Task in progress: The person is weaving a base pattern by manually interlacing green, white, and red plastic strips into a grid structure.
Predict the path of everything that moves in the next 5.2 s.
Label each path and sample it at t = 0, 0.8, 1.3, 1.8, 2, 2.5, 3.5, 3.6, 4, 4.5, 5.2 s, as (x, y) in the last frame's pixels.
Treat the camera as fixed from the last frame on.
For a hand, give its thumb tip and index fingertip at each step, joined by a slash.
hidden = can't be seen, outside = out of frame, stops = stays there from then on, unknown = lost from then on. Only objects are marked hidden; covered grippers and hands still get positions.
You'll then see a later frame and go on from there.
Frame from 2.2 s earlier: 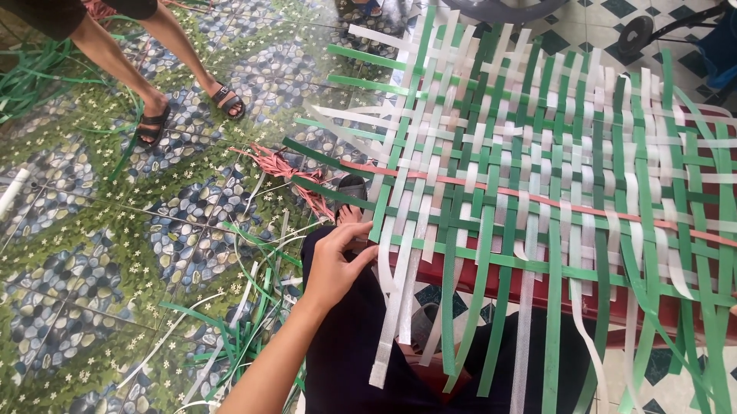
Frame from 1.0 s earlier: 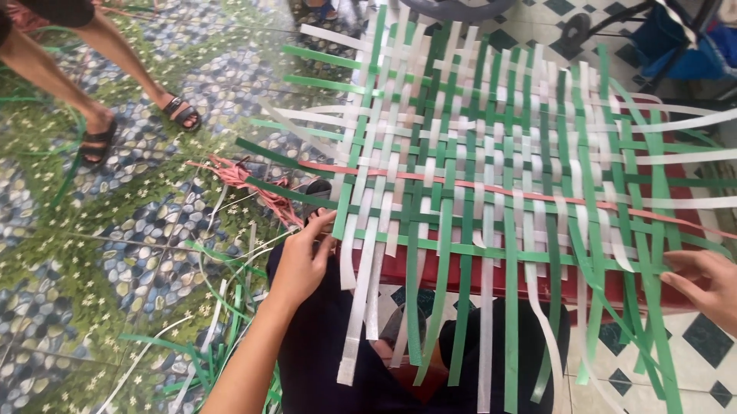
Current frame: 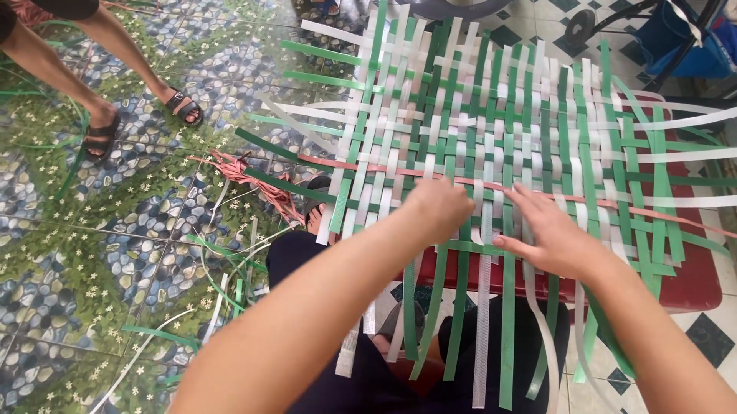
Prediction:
left hand: (448, 226)/(461, 210) (453, 249)/(475, 237) (452, 241)/(473, 235) (452, 249)/(456, 218) (453, 246)/(457, 218) (451, 240)/(450, 223) (420, 239)/(428, 224) (420, 237)/(430, 222) (399, 215)/(411, 198) (385, 237)/(403, 204) (381, 238)/(398, 205)
right hand: (493, 244)/(499, 187) (520, 263)/(507, 220) (525, 256)/(507, 221) (516, 254)/(517, 219) (518, 254)/(520, 225) (521, 248)/(525, 231) (521, 254)/(521, 226) (520, 253)/(521, 227) (521, 252)/(521, 223) (521, 256)/(518, 215) (524, 255)/(516, 225)

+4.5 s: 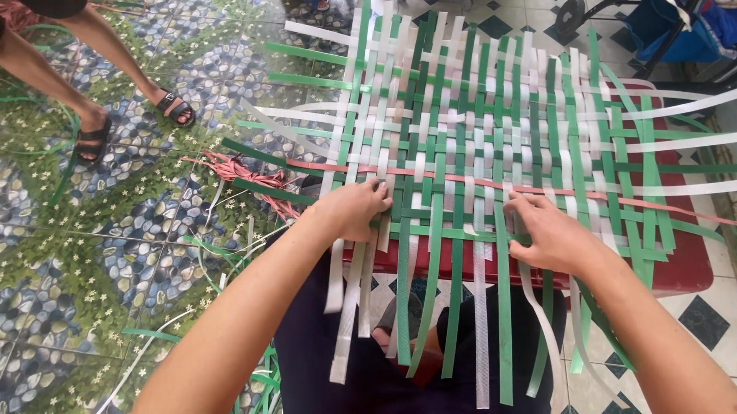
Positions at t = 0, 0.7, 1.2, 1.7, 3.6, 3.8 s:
left hand: (374, 235)/(392, 201) (371, 236)/(387, 202) (411, 219)/(413, 200) (419, 218)/(430, 202) unknown
right hand: (509, 249)/(506, 208) (512, 248)/(504, 218) (513, 235)/(504, 214) (511, 232)/(508, 218) (511, 221)/(507, 206) (511, 221)/(509, 206)

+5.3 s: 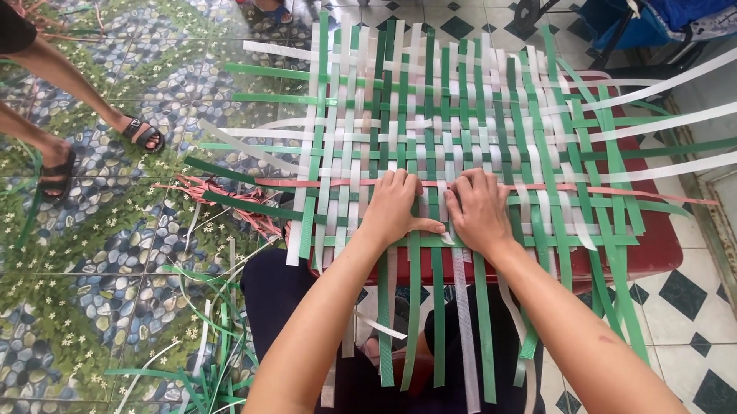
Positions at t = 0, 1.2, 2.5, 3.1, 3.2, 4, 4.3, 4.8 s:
left hand: (441, 235)/(416, 195) (403, 229)/(361, 195) (404, 232)/(385, 199) (405, 232)/(386, 199) (406, 232)/(386, 201) (400, 229)/(381, 213) (397, 255)/(382, 220) (402, 251)/(382, 218)
right hand: (446, 193)/(457, 196) (446, 191)/(459, 195) (505, 182)/(497, 180) (477, 228)/(500, 196) (479, 225)/(501, 197) (487, 260)/(492, 206) (487, 259)/(492, 205) (488, 254)/(493, 207)

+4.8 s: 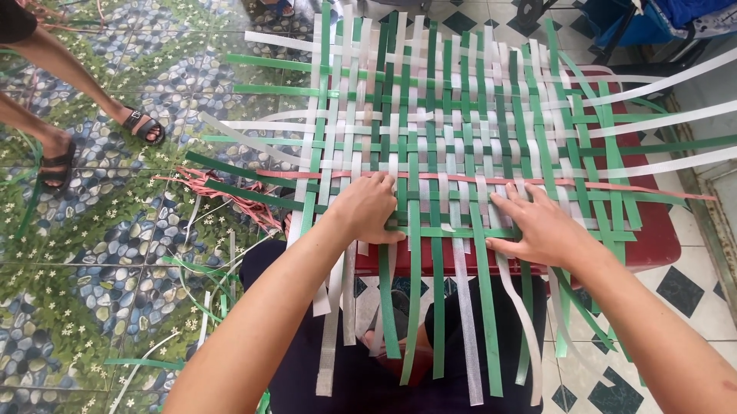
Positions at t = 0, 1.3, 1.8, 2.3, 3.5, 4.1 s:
left hand: (402, 240)/(383, 208) (425, 211)/(404, 210) (420, 211)/(403, 202) (421, 210)/(400, 198) (369, 206)/(390, 174) (255, 268)/(280, 265)
right hand: (487, 243)/(492, 198) (466, 221)/(493, 229) (470, 218)/(485, 229) (470, 219)/(488, 230) (473, 217)/(493, 186) (474, 218)/(492, 184)

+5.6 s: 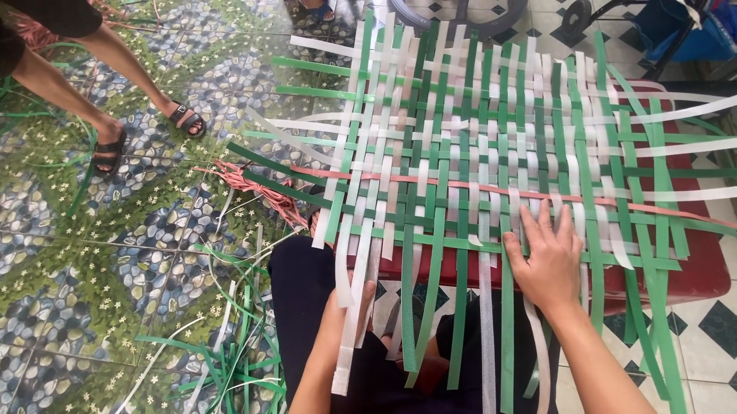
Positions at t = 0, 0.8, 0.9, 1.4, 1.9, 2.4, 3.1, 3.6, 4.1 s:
left hand: (376, 284)/(367, 298) (372, 292)/(371, 293) (372, 291)/(368, 298) (347, 288)/(346, 290) (366, 263)/(367, 279) (365, 269)/(363, 282) (337, 342)/(342, 287) (341, 308)/(349, 303) (295, 259)/(315, 255)

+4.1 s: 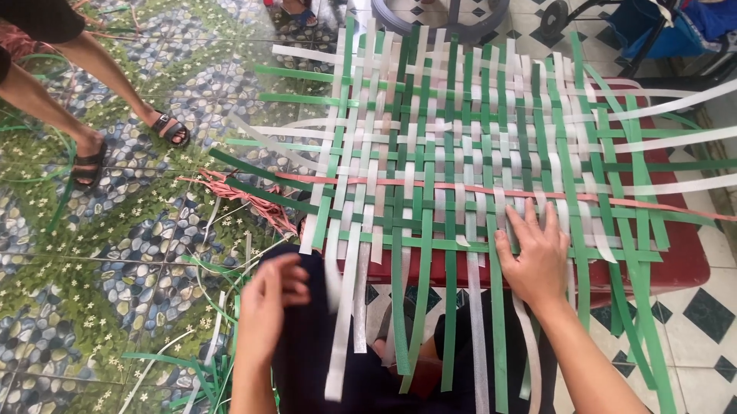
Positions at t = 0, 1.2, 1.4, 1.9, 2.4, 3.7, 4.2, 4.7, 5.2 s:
left hand: (278, 264)/(300, 260) (334, 205)/(328, 192) (341, 204)/(323, 194) (327, 197)/(328, 195) (327, 189)/(327, 188) (379, 216)/(361, 171) (389, 230)/(360, 171) stops
right hand: (498, 234)/(507, 207) (495, 234)/(505, 211) (496, 233)/(506, 211) (494, 234)/(505, 210) (494, 234)/(506, 210) (582, 220)/(605, 191) (606, 208)/(623, 181) (611, 219)/(606, 198) (601, 220)/(591, 199)

